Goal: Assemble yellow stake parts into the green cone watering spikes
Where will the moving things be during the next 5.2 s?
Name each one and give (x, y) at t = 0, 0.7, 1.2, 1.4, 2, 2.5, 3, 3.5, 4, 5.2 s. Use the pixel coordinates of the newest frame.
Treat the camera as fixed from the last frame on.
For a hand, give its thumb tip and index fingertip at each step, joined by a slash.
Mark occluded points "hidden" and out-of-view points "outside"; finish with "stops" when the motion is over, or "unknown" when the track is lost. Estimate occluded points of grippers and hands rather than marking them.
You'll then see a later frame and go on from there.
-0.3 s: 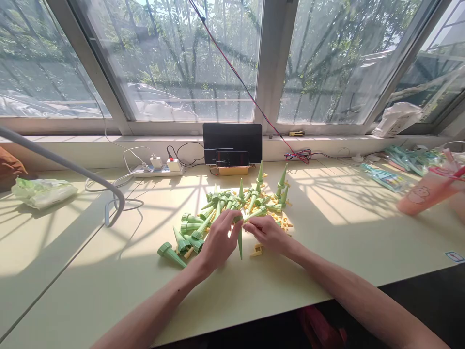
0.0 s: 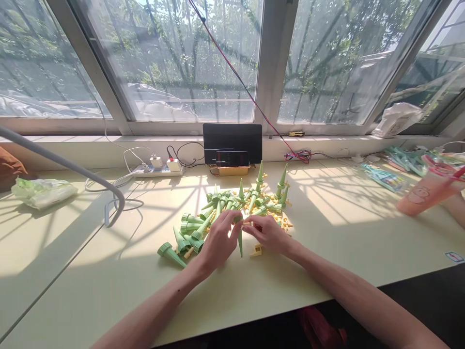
left hand: (240, 221)/(243, 220) (241, 222)/(244, 220) (243, 230)/(244, 219) (243, 230)/(244, 220) (244, 230)/(245, 220) stops
right hand: (244, 226)/(251, 234) (246, 225)/(260, 233) (246, 224)/(260, 234) (246, 224)/(259, 234) (246, 224)/(260, 234) (247, 224)/(252, 234) (246, 224)/(257, 234) stops

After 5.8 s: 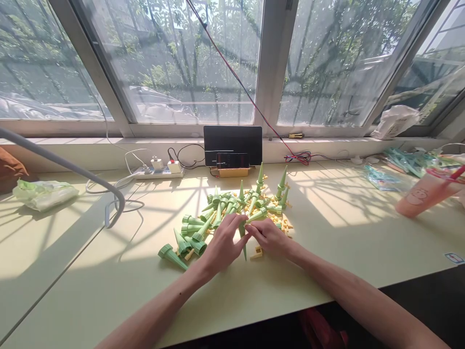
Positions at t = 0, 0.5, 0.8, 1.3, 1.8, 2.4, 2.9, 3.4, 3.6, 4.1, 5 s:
left hand: (249, 233)/(250, 223) (249, 233)/(250, 223) (249, 233)/(250, 223) (247, 230)/(246, 218) (239, 219)/(241, 214) (235, 214)/(237, 211) (234, 218)/(243, 213) stops
right hand: (247, 226)/(262, 236) (247, 226)/(262, 236) (247, 226)/(263, 235) (251, 218)/(263, 235) (254, 214)/(261, 235) (250, 220)/(262, 235) (247, 226)/(262, 239) (248, 225)/(263, 239) (247, 228)/(262, 239) (244, 236)/(256, 244) unknown

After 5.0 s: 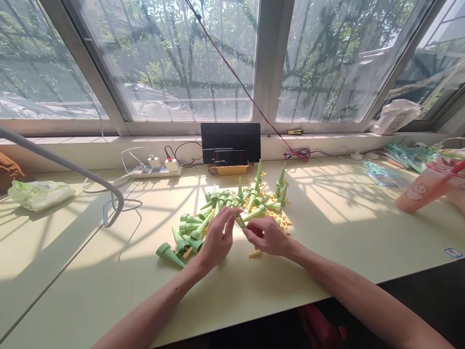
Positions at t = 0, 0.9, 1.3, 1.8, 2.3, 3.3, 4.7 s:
green cone watering spike: (242, 225) (241, 223) (246, 217) (280, 193) (287, 187) (288, 192) (287, 199)
green cone watering spike: hidden hidden hidden (267, 226) (267, 226) (267, 226) (257, 226)
left hand: (235, 217)/(243, 212) (230, 212)/(233, 209) (234, 214)/(235, 213) (238, 219)/(241, 217) (240, 220)/(244, 218) (241, 222)/(244, 223) (242, 223)/(244, 224)

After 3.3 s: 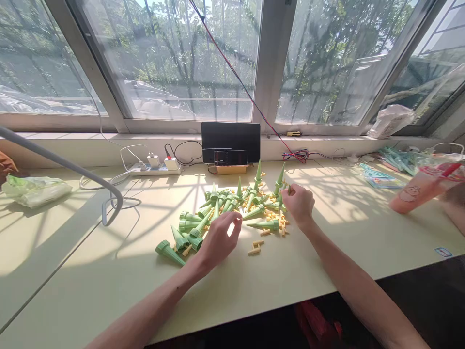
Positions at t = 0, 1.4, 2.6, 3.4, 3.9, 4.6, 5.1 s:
green cone watering spike: (266, 225) (256, 225) (245, 225) (241, 221) (241, 222) (242, 222) (237, 217)
small yellow stake part: hidden hidden hidden hidden hidden (269, 209) (272, 198)
left hand: (240, 221)/(243, 222) (241, 222)/(243, 223) (246, 229)/(245, 233) (243, 225)/(240, 230) (244, 226)/(240, 231) (244, 226)/(241, 231) (240, 218)/(238, 225)
right hand: (287, 191)/(290, 198) (251, 225)/(249, 227) (253, 219)/(251, 216) (269, 212)/(267, 213) (269, 213)/(270, 214) (270, 213)/(271, 215) (269, 201)/(270, 203)

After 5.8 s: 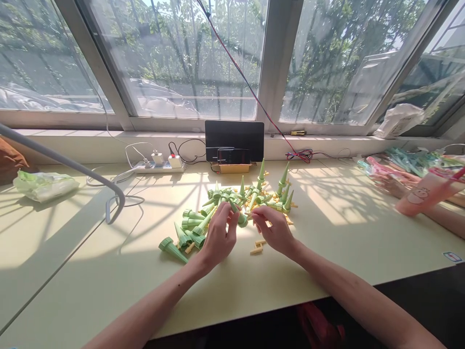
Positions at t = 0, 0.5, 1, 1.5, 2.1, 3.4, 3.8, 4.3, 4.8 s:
left hand: (237, 214)/(239, 218) (236, 215)/(241, 214) (239, 218)/(241, 219) (239, 218)/(242, 218) (240, 217)/(242, 216) (244, 220)/(248, 212) (245, 221)/(248, 212) (244, 217)/(243, 208) (242, 220)/(243, 212)
right hand: (256, 215)/(253, 221) (256, 215)/(251, 217) (255, 216)/(250, 218) (253, 219)/(248, 218) (253, 216)/(249, 217) (252, 216)/(253, 224) (252, 215)/(252, 222) (248, 222)/(246, 214) (249, 223)/(248, 217)

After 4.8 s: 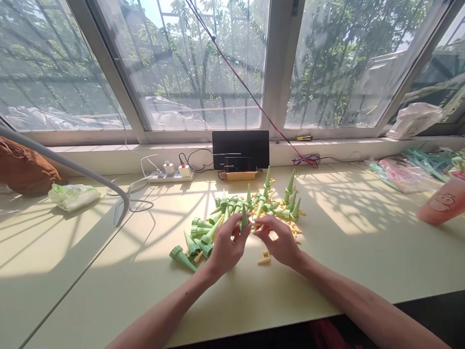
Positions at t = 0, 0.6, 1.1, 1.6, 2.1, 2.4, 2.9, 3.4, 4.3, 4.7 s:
green cone watering spike: (244, 220) (245, 226) (247, 229) (249, 230) (244, 225) (242, 225) (244, 227) (245, 227) (247, 229) (241, 222)
left hand: (250, 228)/(250, 220) (250, 233)/(252, 228) (251, 236)/(254, 231) (250, 235)/(255, 230) (249, 231)/(249, 224) (248, 230)/(249, 224) (248, 232)/(251, 224) (249, 233)/(253, 225) (250, 234)/(253, 230) (247, 228)/(248, 221)
right hand: (257, 231)/(255, 225) (257, 232)/(254, 232) (258, 229)/(256, 233) (257, 227)/(258, 231) (256, 229)/(250, 222) (255, 231)/(248, 222) (254, 232)/(247, 224) (255, 231)/(250, 231) (258, 231)/(259, 243) (255, 232)/(252, 227)

